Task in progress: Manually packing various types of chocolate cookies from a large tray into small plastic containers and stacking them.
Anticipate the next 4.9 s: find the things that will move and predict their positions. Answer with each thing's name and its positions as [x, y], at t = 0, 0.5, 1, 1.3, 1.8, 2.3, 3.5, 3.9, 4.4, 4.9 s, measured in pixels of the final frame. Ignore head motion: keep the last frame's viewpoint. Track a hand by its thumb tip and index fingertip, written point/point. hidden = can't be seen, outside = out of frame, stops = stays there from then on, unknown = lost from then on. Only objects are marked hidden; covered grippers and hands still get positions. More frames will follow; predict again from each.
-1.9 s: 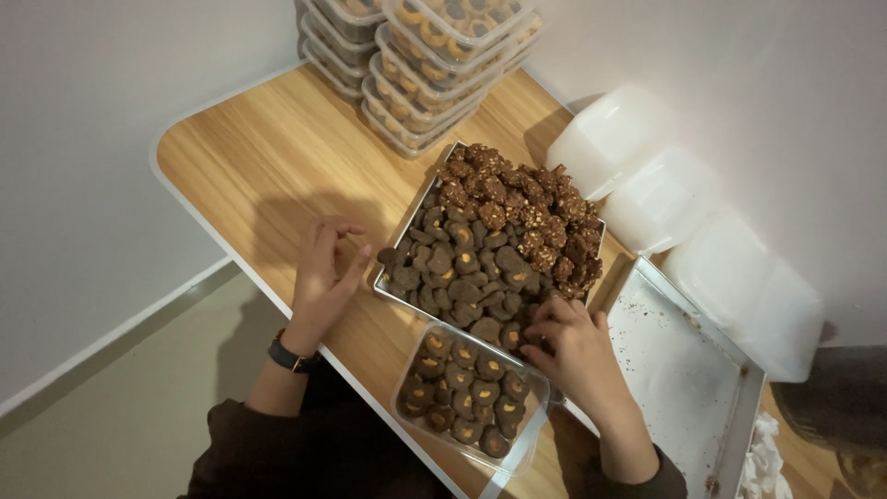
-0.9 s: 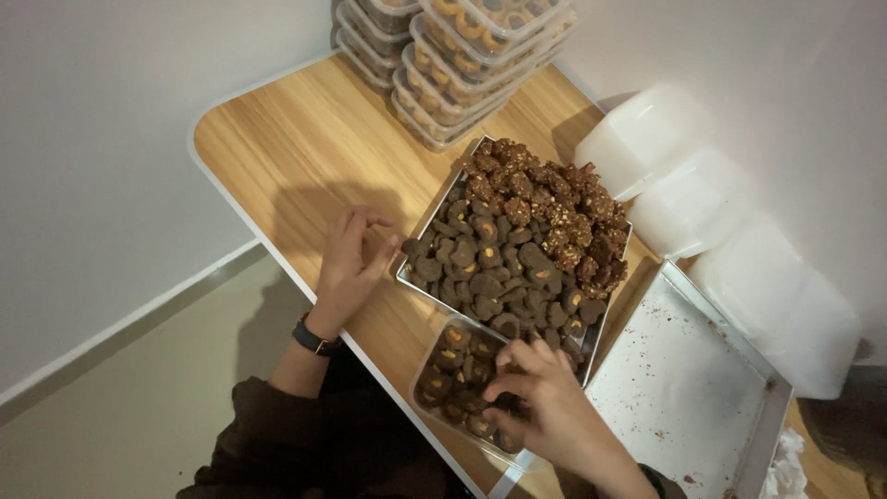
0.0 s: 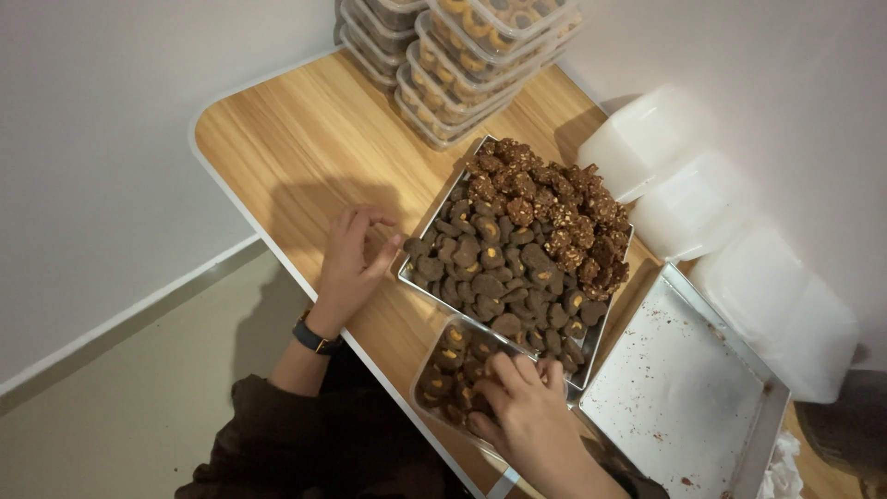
dark chocolate cookie with nut: [507, 324] [507, 324] [507, 324] [507, 324] [507, 324] [505, 331] [488, 411] stops
right hand: [474, 424]/[481, 389] [466, 419]/[478, 388] [463, 412]/[477, 382] [460, 417]/[476, 384] [515, 341]/[521, 314] [509, 343]/[519, 326] [493, 437]/[500, 401] [490, 437]/[498, 406] stops

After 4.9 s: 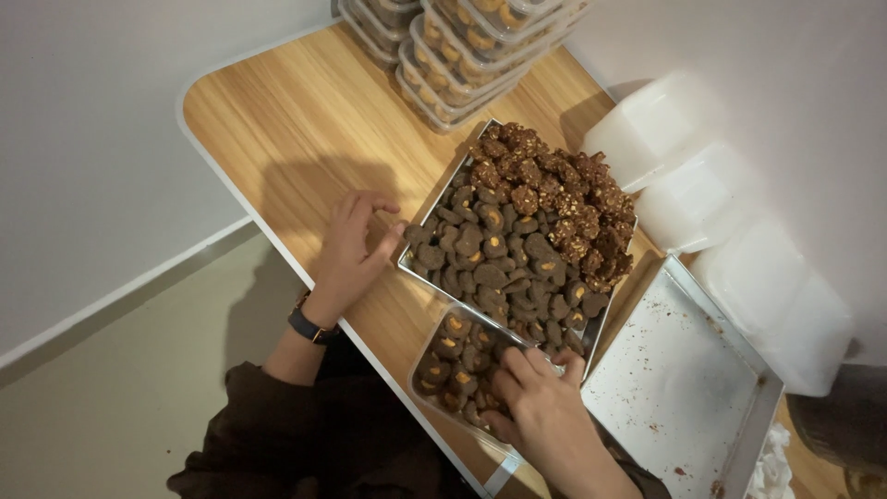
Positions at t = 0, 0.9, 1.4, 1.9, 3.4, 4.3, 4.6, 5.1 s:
dark chocolate cookie with nut: [575, 292] [575, 292] [581, 315] [583, 317] [523, 399] stops
left hand: [400, 224]/[398, 214] [406, 231]/[398, 216] [403, 228]/[397, 213] [407, 231]/[399, 215] [403, 225]/[400, 216] [406, 226]/[404, 218] [402, 232]/[387, 200] [450, 278]/[445, 222]
right hand: [485, 422]/[503, 394] [572, 313]/[589, 295] [589, 338]/[583, 315] [577, 329]/[594, 320] [527, 426]/[530, 410] [585, 399]/[594, 369] [583, 427]/[580, 393] [578, 490]/[581, 451]

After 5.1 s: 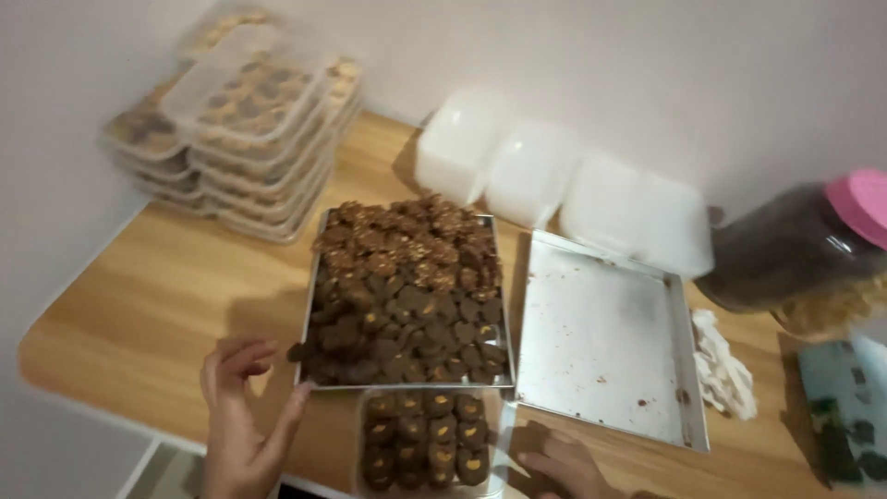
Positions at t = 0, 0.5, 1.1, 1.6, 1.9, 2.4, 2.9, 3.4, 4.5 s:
clear plastic lid: [606, 201] [606, 201] [594, 207] [644, 182] [639, 215] [459, 407] [442, 453] [425, 453] [424, 450]
left hand: [302, 389]/[271, 344] [581, 255]/[590, 252] [572, 242]/[580, 254] [627, 195]/[637, 180] [564, 245]/[578, 226] [380, 485]/[404, 457] outside/[371, 493] [340, 485]/[357, 474] [359, 460]/[356, 403]
right hand: [535, 491]/[522, 453] [569, 472]/[532, 430] [521, 455]/[508, 433] [520, 453]/[505, 432] [553, 457]/[520, 428] [571, 400]/[526, 416] [529, 424]/[524, 446] [555, 467]/[516, 420] [544, 458]/[515, 414]

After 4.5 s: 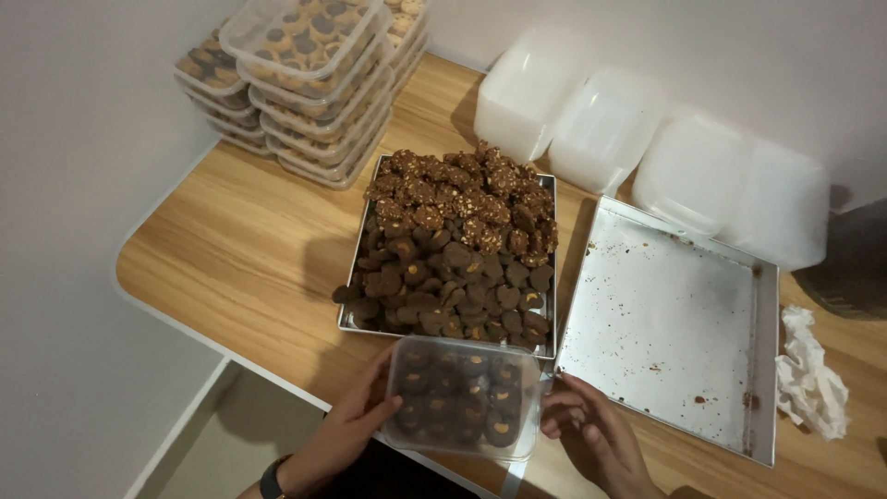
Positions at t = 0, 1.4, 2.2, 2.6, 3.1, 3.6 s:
clear plastic container of dark chocolate cookies: [460, 399] [461, 399] [462, 417] stops
clear plastic lid: [462, 395] [463, 395] [464, 415] stops
left hand: [400, 393]/[403, 340] [405, 398]/[411, 352] [419, 403]/[427, 369] [423, 407]/[427, 373] [424, 403]/[426, 368] [424, 407]/[427, 365]
right hand: [586, 425]/[562, 376] [596, 426]/[557, 372] [595, 421]/[554, 373] [581, 435]/[568, 370] [568, 455]/[552, 389] [576, 457]/[558, 392]

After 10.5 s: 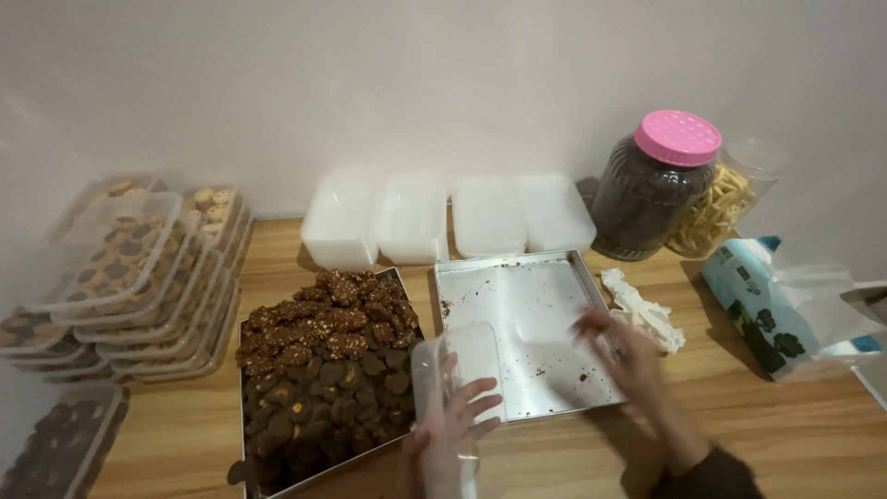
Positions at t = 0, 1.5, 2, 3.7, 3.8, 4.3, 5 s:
empty clear plastic container: [457, 402] [500, 394] [499, 396] [418, 494] [417, 497] [402, 497] outside
crumpled white tissue: [642, 312] [525, 431] [537, 417] [650, 325] stops
left hand: [428, 395]/[456, 360] [495, 460]/[471, 363] [483, 463]/[458, 361] outside outside [163, 389]/[174, 389] [236, 374]/[239, 377]
right hand: [576, 351]/[575, 330] [520, 456]/[514, 436] [564, 440]/[555, 427] [476, 492]/[481, 495] outside/[465, 492] outside outside/[440, 490]

